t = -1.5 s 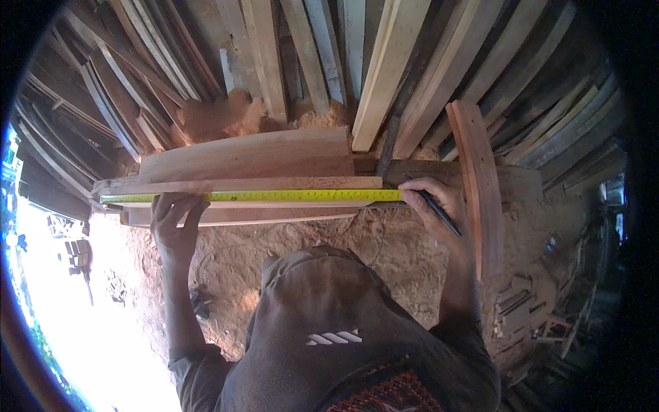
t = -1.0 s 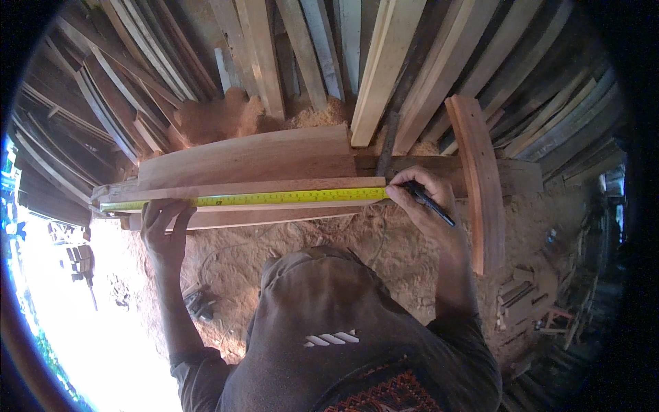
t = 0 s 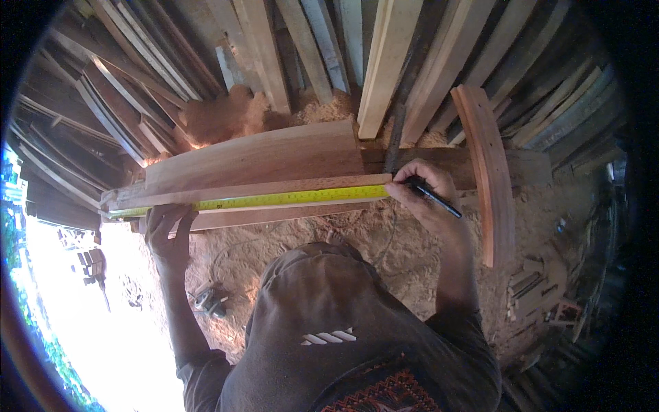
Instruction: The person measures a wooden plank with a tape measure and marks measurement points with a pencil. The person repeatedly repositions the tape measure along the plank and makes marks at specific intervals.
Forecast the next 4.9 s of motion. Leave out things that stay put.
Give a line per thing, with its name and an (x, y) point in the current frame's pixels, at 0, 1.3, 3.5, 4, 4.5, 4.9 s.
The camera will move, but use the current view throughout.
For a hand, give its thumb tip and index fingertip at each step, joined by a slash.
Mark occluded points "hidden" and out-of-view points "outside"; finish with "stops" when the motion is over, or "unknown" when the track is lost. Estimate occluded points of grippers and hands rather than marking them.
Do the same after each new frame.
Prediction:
yellow tape measure with orange case: (252, 201) (245, 196) (240, 198) (238, 195) stops
dark blue pencil: (437, 199) (430, 191) (437, 181) (429, 183) stops
left hand: (190, 216)/(186, 208) (189, 211)/(184, 203) (115, 223)/(111, 211) (109, 218)/(109, 206) stops
right hand: (391, 187)/(399, 185) (385, 181)/(392, 181) (396, 184)/(401, 180) (381, 176)/(387, 174) stops

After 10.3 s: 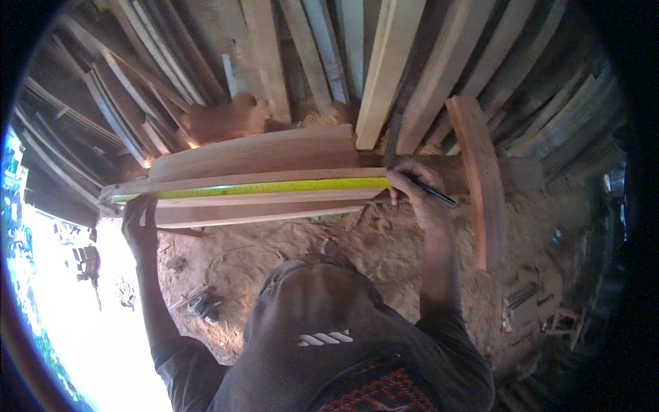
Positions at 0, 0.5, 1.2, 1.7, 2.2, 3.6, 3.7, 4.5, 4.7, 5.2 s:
yellow tape measure with orange case: (251, 188) (208, 186) (225, 189) (232, 190) (227, 191) (271, 188) (271, 188) (273, 188) (270, 187) (267, 184)
dark blue pencil: (428, 190) (428, 184) (428, 176) (439, 179) hidden (444, 198) (444, 197) (443, 196) (441, 192) (438, 186)
left hand: (152, 205)/(151, 198) (166, 198)/(163, 191) (157, 205)/(155, 199) (170, 210)/(169, 201) (145, 202)/(143, 186) (158, 202)/(158, 197) stops
right hand: (394, 175)/(394, 179) (414, 167)/(414, 167) (400, 162)/(400, 165) (417, 177)/(420, 169) (457, 186)/(458, 182) (406, 179)/(410, 183) (405, 179)/(409, 184) (399, 179)/(403, 182) (399, 177)/(403, 182) (398, 174)/(404, 179)

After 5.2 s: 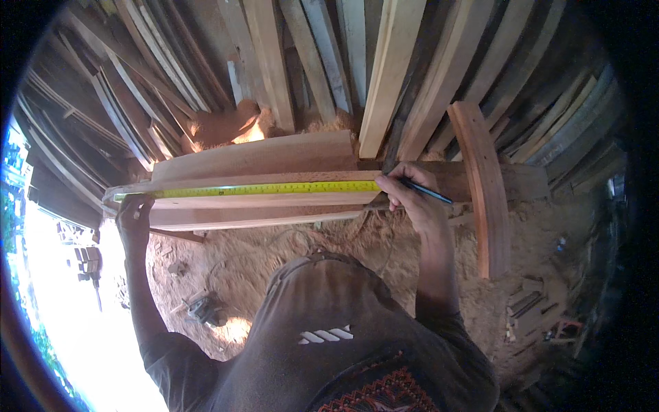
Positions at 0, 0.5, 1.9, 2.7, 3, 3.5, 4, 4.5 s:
dark blue pencil: (424, 191) (420, 184) (421, 182) (423, 182) (422, 184) (423, 184) (423, 185) (339, 174)
right hand: (381, 178)/(387, 184) (377, 175)/(385, 181) (376, 172)/(384, 178) (377, 172)/(385, 178) (378, 173)/(386, 179) (380, 172)/(388, 179) (380, 173)/(390, 180) (419, 170)/(415, 162)

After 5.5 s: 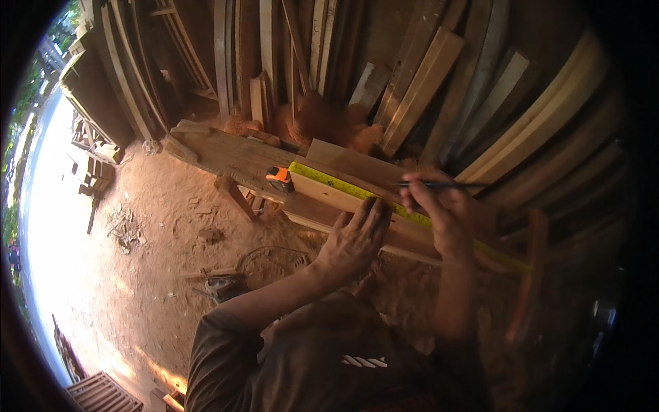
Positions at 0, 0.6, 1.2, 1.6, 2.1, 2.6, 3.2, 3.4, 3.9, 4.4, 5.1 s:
dark blue pencil: (438, 184) (381, 159) stops
right hand: (416, 185)/(409, 179) (354, 165)/(351, 168) (353, 169)/(352, 171) (352, 170)/(351, 170) (357, 172)/(358, 173) (355, 174)/(356, 173) (352, 174)/(352, 173) (351, 174)/(352, 173) (352, 173)/(353, 172) (356, 168)/(356, 171) (355, 168)/(354, 170)

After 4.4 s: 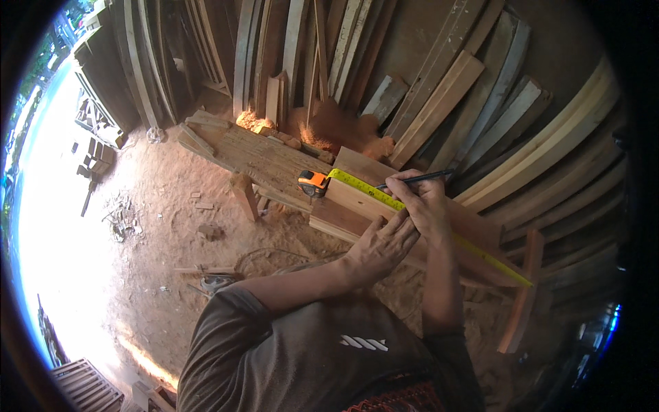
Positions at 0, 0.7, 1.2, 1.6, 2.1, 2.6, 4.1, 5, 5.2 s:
dark blue pencil: (417, 178) (416, 178) (415, 178) (415, 179) (416, 179) (416, 179) (417, 182) (429, 186) (422, 185)

